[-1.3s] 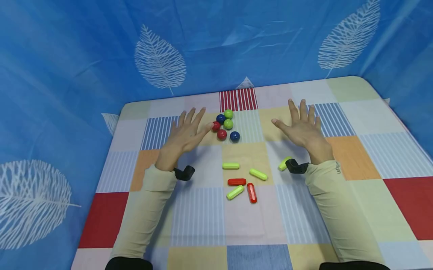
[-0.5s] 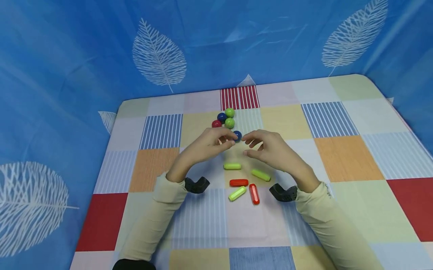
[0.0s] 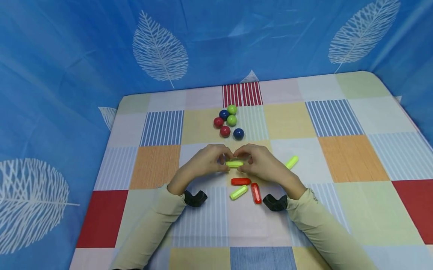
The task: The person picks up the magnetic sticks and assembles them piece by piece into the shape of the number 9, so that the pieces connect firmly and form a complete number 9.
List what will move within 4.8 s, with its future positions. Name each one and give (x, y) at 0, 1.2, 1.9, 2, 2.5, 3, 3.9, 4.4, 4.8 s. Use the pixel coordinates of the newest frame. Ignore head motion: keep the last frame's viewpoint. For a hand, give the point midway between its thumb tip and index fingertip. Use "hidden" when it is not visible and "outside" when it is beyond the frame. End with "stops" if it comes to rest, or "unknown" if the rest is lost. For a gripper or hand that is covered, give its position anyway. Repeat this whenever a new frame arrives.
lime green magnetic stick: (235, 164) (244, 142) (244, 146) stops
blue magnetic ball: (239, 133) (239, 133) (239, 133) (239, 133) (239, 133) (239, 133) (239, 133) (239, 134) (252, 133)
left hand: (233, 165) (243, 143) (243, 147) stops
right hand: (238, 163) (250, 143) (248, 147) (248, 148) (247, 148) (250, 144) (240, 132) (240, 134) (253, 133)

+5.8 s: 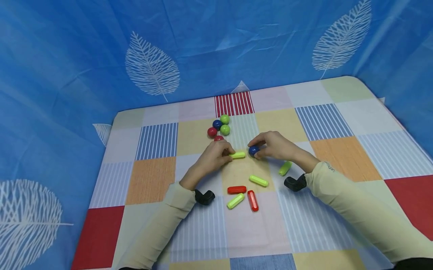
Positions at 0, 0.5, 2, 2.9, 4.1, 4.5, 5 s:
red magnetic ball: (219, 140) (219, 140) hidden (219, 141) (220, 145) (217, 153) (221, 156)
left hand: (235, 156) (235, 156) (235, 153) (220, 137) (223, 145) (221, 153) (225, 156)

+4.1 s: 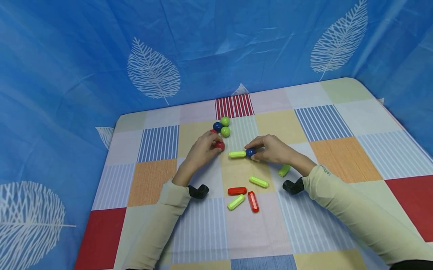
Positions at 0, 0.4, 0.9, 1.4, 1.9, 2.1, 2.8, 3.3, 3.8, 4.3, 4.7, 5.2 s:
red magnetic ball: (220, 146) (217, 155) (221, 158) stops
red magnetic stick: (237, 191) (237, 191) (237, 191) (237, 191) (237, 191) (237, 191) (237, 191) (237, 191) (239, 190) (238, 188) (239, 186) (236, 181)
left hand: (223, 146) (221, 155) (225, 157) (226, 157) (226, 157) (226, 156) (227, 157) (224, 161) (244, 190) (242, 190) (242, 187) (241, 183)

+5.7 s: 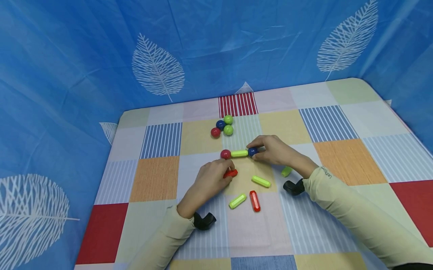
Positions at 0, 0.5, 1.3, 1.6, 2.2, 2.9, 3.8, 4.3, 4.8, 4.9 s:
red magnetic stick: (230, 174) (221, 169) (219, 164) (221, 164) (224, 168) (225, 169) (225, 165) stops
left hand: (234, 174) (224, 167) (222, 163) (224, 164) (228, 169) (227, 172) (227, 169) (225, 160) (228, 151) (228, 152)

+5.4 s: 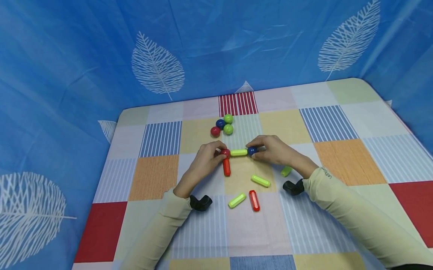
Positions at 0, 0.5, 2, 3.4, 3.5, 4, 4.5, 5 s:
red magnetic ball: (215, 131) (215, 131) (213, 132) (198, 168) (202, 170) (214, 178) (223, 180) (223, 180)
left hand: (228, 153) (228, 153) (215, 131) (201, 169) (204, 172) (217, 179) (226, 181) (226, 181)

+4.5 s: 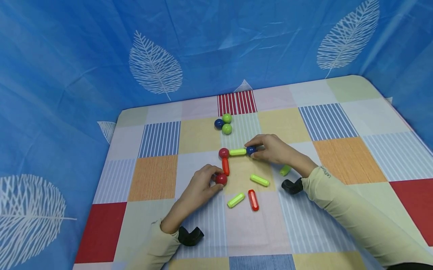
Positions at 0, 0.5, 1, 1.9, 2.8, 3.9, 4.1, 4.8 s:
right hand: (250, 151) (250, 151) (231, 148) (224, 152) (229, 149) (249, 148) (249, 149) (263, 154)

